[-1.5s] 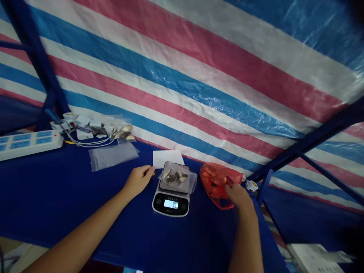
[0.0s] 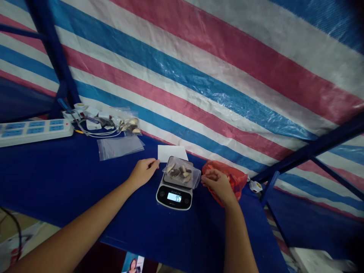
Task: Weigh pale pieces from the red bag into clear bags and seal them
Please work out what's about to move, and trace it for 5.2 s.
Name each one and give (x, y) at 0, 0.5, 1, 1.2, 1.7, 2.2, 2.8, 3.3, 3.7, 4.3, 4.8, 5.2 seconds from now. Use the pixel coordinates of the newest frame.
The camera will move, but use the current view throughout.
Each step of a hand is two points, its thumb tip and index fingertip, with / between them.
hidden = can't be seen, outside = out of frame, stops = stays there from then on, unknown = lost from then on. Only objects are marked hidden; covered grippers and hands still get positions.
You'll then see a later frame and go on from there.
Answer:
clear zip bag of pale and brown pieces: (181, 174) (181, 174) (181, 174) (181, 174) (181, 174) (182, 173) (169, 157) (133, 125) stops
clear zip bag: hidden hidden hidden hidden hidden hidden hidden hidden (122, 149) (104, 158) (139, 180) (178, 205)
left hand: (160, 161)/(157, 170) (159, 161)/(157, 170) (160, 161)/(157, 170) (160, 161)/(157, 170) (159, 161)/(157, 170) (164, 170)/(161, 163) (167, 145)/(170, 144) (122, 123)/(117, 116) (117, 150)/(113, 139) (86, 152)/(89, 139) (150, 167)/(162, 148) (195, 181)/(197, 164)
right hand: (200, 178)/(205, 177) (201, 179)/(203, 184) (200, 179)/(199, 183) (201, 179)/(199, 183) (208, 170)/(205, 180) (201, 171)/(198, 170) (208, 169)/(204, 165) (205, 169)/(201, 169) (199, 171)/(197, 173) (196, 173)/(195, 176) (201, 177)/(196, 176) (193, 181)/(191, 176)

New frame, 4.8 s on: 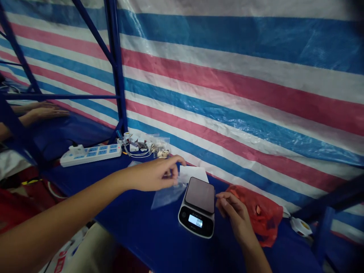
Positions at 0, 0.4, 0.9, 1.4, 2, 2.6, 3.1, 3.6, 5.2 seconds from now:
clear zip bag: (168, 193) (199, 226) (194, 213) (193, 223) (188, 231) (186, 233) (188, 234) (193, 227) (196, 217)
left hand: (177, 183)/(185, 167) (215, 202)/(217, 185) (208, 197)/(222, 196) (212, 189)/(217, 209) (215, 202)/(223, 225) (217, 220)/(224, 228) (215, 209)/(222, 212) (216, 200)/(220, 201) (210, 184)/(215, 189)
right hand: (221, 198)/(216, 197) (213, 203)/(212, 197) (212, 203)/(210, 202) (212, 205)/(210, 199) (209, 213)/(206, 212) (205, 219)/(202, 208) (215, 211)/(212, 202) (265, 208)/(268, 220) (253, 203)/(257, 212)

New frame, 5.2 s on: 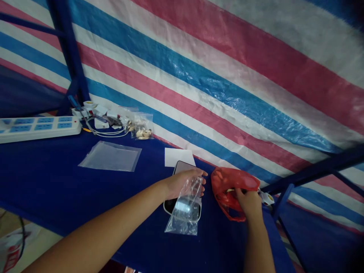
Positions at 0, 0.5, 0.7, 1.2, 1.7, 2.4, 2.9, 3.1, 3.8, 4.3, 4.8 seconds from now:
clear zip bag: (185, 208) (185, 213) (182, 219) (185, 224) (181, 223) (179, 204) (107, 122) (140, 143) (193, 175) (189, 178) (189, 178)
large pale dried slice: hidden (234, 198) (227, 185) (219, 192) (213, 197) (184, 202) hidden hidden hidden (180, 170) (180, 170)
left hand: (204, 171)/(207, 175) (207, 180)/(209, 182) (211, 188)/(212, 188) (215, 200)/(216, 195) (216, 205)/(216, 196) (195, 172)/(209, 161) unknown
right hand: (236, 184)/(238, 191) (233, 191)/(230, 195) (233, 180)/(229, 179) (213, 188)/(211, 184) (206, 194)/(201, 192) (223, 177)/(221, 181) (214, 180)/(215, 180) (213, 179)/(214, 180) (217, 178)/(215, 180) (219, 180)/(221, 180) (213, 182)/(215, 180)

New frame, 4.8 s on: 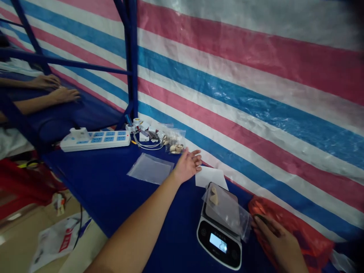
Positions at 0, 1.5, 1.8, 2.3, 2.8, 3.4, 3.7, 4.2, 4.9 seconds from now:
dark brown dried slice: hidden (250, 229) (229, 210) stops
small pale dried piece: hidden hidden hidden hidden hidden hidden (267, 222) (271, 224) (259, 223)
left hand: (187, 147)/(198, 152) (208, 164)/(204, 169) (209, 164)/(204, 169) (205, 164)/(192, 167) (205, 166)/(193, 167) (202, 167)/(200, 174) (202, 166)/(197, 173) stops
right hand: (253, 217)/(255, 214) (254, 227)/(253, 227) (264, 220)/(263, 223) (291, 240)/(282, 233) (280, 230)/(273, 230) (261, 222)/(258, 216) (265, 223)/(260, 217) (272, 219)/(274, 222) (264, 223)/(263, 218)

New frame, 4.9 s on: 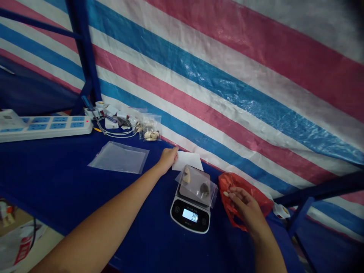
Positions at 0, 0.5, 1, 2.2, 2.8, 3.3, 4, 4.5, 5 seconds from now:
small pale dried piece: (226, 194) (216, 196) (203, 192) stops
right hand: (230, 193)/(230, 190) (219, 201)/(219, 196) (221, 197)/(218, 194) (237, 195)/(241, 199) (238, 189)/(237, 186) (234, 188)/(234, 186) (246, 191)/(247, 193) (241, 190)/(239, 192) (238, 194)/(242, 200)

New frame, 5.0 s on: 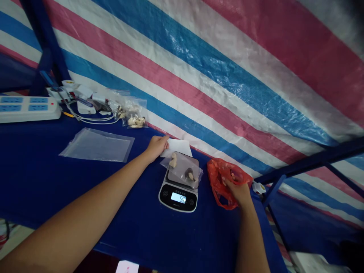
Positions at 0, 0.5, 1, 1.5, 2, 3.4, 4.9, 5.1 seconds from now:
brown and pale dried slice: hidden (225, 181) (210, 181) (206, 181) (205, 179) (204, 179) (211, 179) (212, 178)
right hand: (224, 177)/(227, 182) (223, 182)/(225, 187) (214, 180)/(208, 183) (209, 183)/(207, 184) (208, 180)/(209, 181) (207, 179)/(207, 183) (210, 180)/(208, 172) (211, 179)/(210, 172)

